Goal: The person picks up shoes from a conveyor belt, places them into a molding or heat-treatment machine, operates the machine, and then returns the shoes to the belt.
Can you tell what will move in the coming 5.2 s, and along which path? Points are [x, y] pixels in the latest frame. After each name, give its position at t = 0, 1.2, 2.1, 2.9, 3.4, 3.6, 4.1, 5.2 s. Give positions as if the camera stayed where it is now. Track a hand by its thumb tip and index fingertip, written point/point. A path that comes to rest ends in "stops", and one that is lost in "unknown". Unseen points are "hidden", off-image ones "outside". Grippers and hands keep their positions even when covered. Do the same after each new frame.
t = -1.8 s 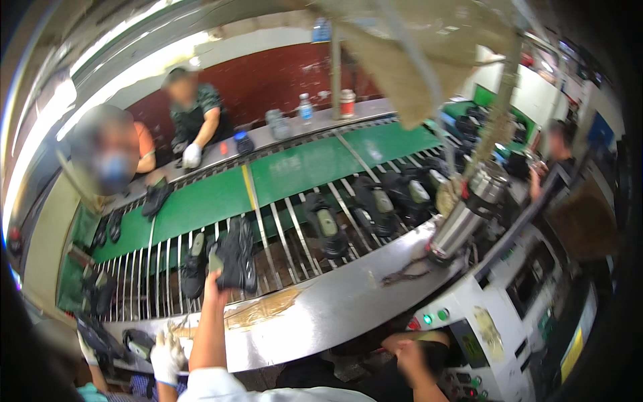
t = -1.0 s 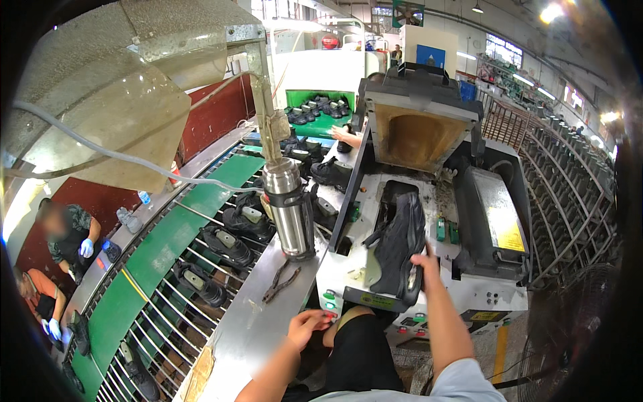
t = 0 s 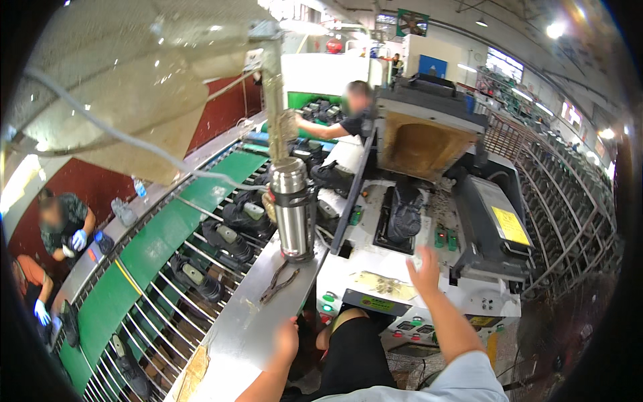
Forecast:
black shoe on green last: hidden [486, 249] [502, 283] [188, 335] [173, 311] stops
left hand: [294, 325]/[296, 322] [260, 339]/[257, 340] [293, 338]/[295, 337] [185, 345]/[184, 335] [175, 302]/[159, 305] [173, 318]/[171, 322] [196, 399]/outside [194, 401]/outside
right hand: [409, 262]/[419, 250] [485, 231]/[498, 231] [482, 298]/[485, 293] [360, 341]/[359, 334] [376, 344]/[377, 341] [368, 340]/[369, 337] [353, 336]/[353, 333] [352, 340]/[352, 338]

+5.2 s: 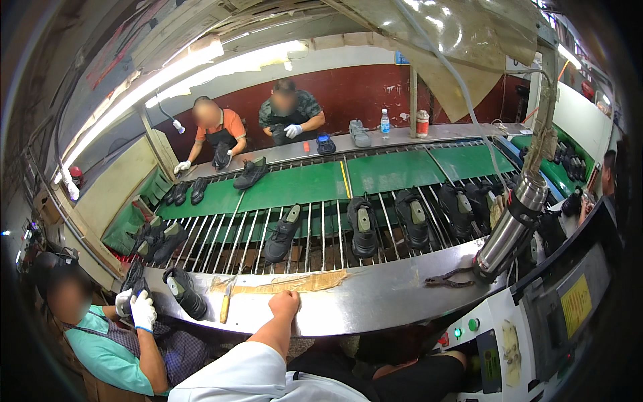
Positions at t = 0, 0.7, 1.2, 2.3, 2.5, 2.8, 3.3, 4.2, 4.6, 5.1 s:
black shoe on green last: [136, 283] [136, 283] [136, 283] [230, 246] [229, 244] [242, 234] [407, 389] hidden hidden hidden
left hand: [294, 293]/[291, 298] [292, 292]/[290, 298] [291, 291]/[289, 298] [259, 243]/[253, 228] [257, 246]/[252, 229] [233, 231]/[218, 221] [400, 326]/[411, 328] [395, 310]/[393, 313] [395, 309]/[393, 311] outside
right hand: [440, 367]/[442, 366] [439, 369]/[441, 368] [440, 370]/[442, 369] outside outside/[445, 401] [431, 369]/[436, 364] [421, 381]/[399, 367] unknown

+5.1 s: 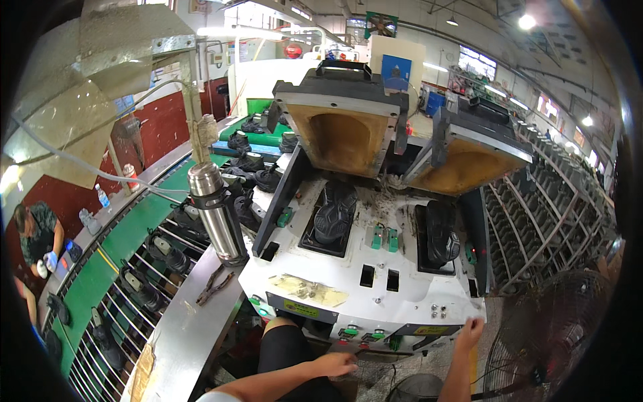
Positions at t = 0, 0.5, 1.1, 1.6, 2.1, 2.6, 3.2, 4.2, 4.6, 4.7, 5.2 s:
black shoe on green last: [335, 211] [335, 211] [331, 208] [361, 203] [208, 310] [127, 316] [136, 302] stops
left hand: [356, 365]/[354, 361] [325, 347]/[326, 347] [181, 379]/[182, 379] [181, 372]/[183, 373] [176, 346]/[182, 327] [125, 312]/[122, 310] [145, 340]/[134, 337] [168, 398]/[170, 399] outside [167, 399]/[165, 398] [57, 346]/[66, 360]
right hand: [470, 320]/[472, 321] [412, 356]/[415, 352] [326, 205]/[352, 190] [336, 230]/[365, 220] [234, 323]/[230, 308] [266, 365]/[264, 356] [300, 365]/[301, 358] [192, 340]/[188, 334] [177, 332]/[174, 326] [181, 332]/[178, 326] [191, 338]/[193, 334]

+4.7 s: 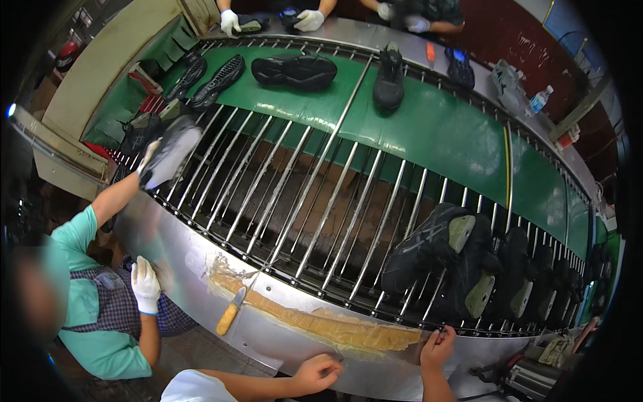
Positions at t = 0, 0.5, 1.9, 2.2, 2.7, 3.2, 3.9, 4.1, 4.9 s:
black shoe on green last: [293, 72] [293, 72] [342, 337] outside outside outside hidden hidden hidden
left hand: [339, 370]/[340, 368] [299, 84]/[285, 98] [317, 311]/[351, 322] [345, 400]/outside outside outside [405, 358]/[405, 354] [404, 361]/[402, 358] [419, 379]/[426, 369]
right hand: [437, 333]/[444, 328] [428, 340]/[433, 340] [428, 331]/[431, 330] [425, 359]/[411, 350] outside outside unknown

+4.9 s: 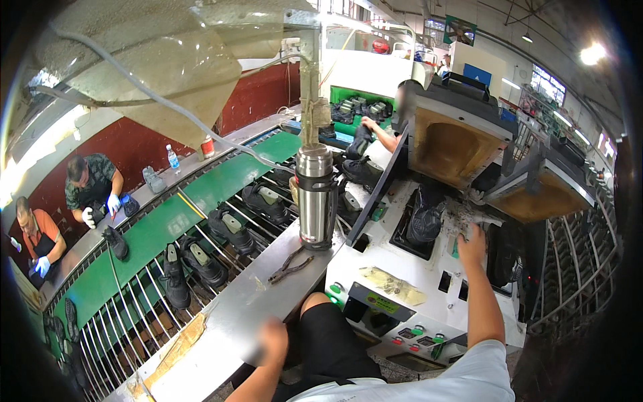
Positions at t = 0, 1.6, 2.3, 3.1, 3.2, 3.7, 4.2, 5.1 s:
black shoe on green last: [504, 253] hidden [210, 338] [213, 354] [213, 355] [205, 343] [205, 343] [214, 359]
left hand: [281, 326]/[275, 319] [247, 334]/[247, 333] [214, 361]/[202, 350] [196, 346]/[192, 345] [192, 335]/[189, 334] [244, 318]/[240, 309] [257, 329]/[252, 317] [199, 365]/[188, 360]

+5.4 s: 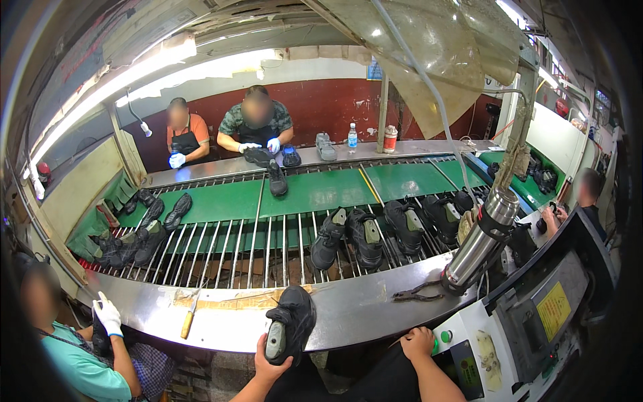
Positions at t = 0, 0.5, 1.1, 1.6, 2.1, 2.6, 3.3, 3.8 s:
black shoe on green last: [289, 325] [272, 270] [292, 251] [292, 248] [298, 253] stops
black shoe on green last: [258, 156] [258, 156] [258, 156] [258, 156] [258, 156] [258, 156] [229, 191] [229, 242]
left hand: [293, 359]/[266, 335] [258, 275]/[263, 270] [300, 262]/[280, 249] [303, 264]/[284, 250] [260, 241]/[260, 243] [236, 207]/[227, 203] [235, 202]/[231, 207] [220, 256]/[219, 261]
right hand: [404, 338]/[411, 335] [405, 337]/[411, 336] [407, 336]/[411, 337] [382, 330]/[382, 328] [341, 318]/[342, 316] [336, 323]/[338, 320] [331, 323]/[333, 321] [335, 316]/[336, 313]

